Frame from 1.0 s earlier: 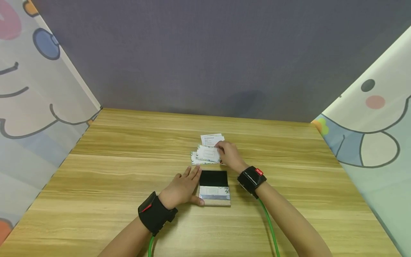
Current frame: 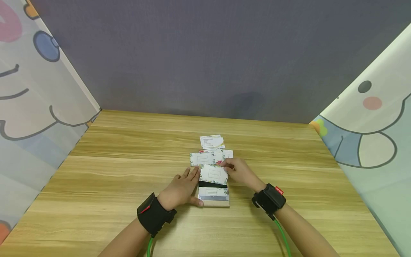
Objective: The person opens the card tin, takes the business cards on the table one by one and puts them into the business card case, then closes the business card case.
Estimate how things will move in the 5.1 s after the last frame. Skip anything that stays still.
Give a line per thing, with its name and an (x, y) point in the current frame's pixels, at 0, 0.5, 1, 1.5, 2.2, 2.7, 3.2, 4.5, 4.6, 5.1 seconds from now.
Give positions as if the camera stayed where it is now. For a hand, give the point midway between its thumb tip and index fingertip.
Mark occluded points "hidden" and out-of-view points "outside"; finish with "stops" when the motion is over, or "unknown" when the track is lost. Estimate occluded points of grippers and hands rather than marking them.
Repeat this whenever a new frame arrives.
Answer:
white business card with green leaf border: (214, 175) (213, 184) (213, 190) stops
white business card with green leaf border: (202, 158) (202, 158) (202, 158) (202, 158) (202, 158) (203, 159) (202, 158) (210, 158) (211, 160) (213, 170)
right hand: (223, 171) (222, 180) (221, 186) (219, 192) (215, 173) (213, 160) (211, 160) (219, 156) (220, 156) (221, 166)

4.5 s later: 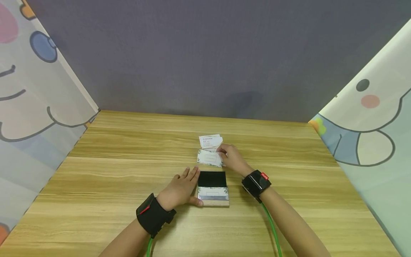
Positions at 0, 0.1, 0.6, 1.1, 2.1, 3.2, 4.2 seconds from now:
white business card with green leaf border: (209, 158) (211, 159) (212, 169) (213, 176) (212, 192) stops
right hand: (218, 155) (219, 156) (221, 166) (222, 174) (216, 190) (218, 163) (216, 157)

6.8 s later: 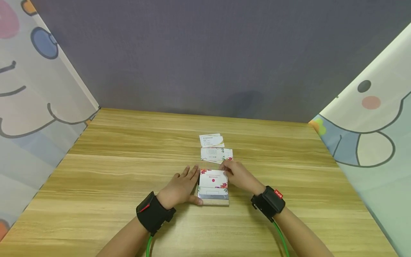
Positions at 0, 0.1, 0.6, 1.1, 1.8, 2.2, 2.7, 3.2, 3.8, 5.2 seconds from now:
white business card with red flowers and red dot: (213, 178) (213, 181) (213, 188) (212, 191) stops
white business card with green floral edge: (213, 153) (213, 153) (213, 153) (213, 153) (213, 153) (213, 153) (213, 154) (212, 154) (211, 154) (214, 163)
right hand: (222, 175) (222, 176) (221, 184) (221, 190) (218, 189) (221, 166) (223, 157) (219, 155) (219, 155) (223, 161)

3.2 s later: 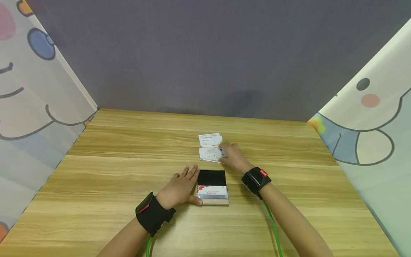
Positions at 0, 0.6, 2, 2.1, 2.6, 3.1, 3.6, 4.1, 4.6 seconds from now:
white business card with green floral edge: (211, 153) (210, 154) (214, 163) (214, 167) (213, 179) (212, 183) (212, 189) stops
right hand: (219, 155) (218, 155) (223, 161) (222, 164) (222, 176) (221, 179) (219, 186) (217, 190) (216, 186)

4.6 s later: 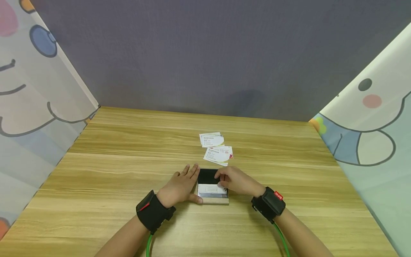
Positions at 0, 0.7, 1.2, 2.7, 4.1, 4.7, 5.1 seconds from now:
white business card with gold curve: (217, 156) (216, 156) (216, 156) (216, 155) (214, 168) (213, 175) (212, 184)
right hand: (217, 185) (224, 161) (224, 161) (224, 159) (224, 166) (222, 174) (220, 181)

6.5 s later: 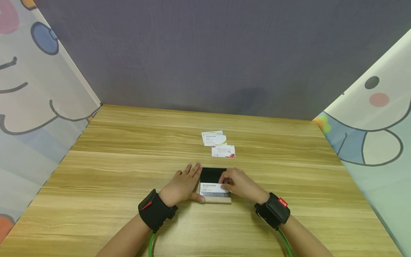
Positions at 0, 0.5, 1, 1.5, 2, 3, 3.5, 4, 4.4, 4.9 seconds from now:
white business card with red floral corners: (223, 151) (223, 151) (223, 151) (223, 151) (223, 152) (224, 158) (223, 158) (224, 158) (224, 153) (220, 160)
right hand: (220, 189) (221, 186) (227, 162) (232, 152) (231, 153) (232, 161) (228, 160) (230, 156) (231, 154) (228, 159)

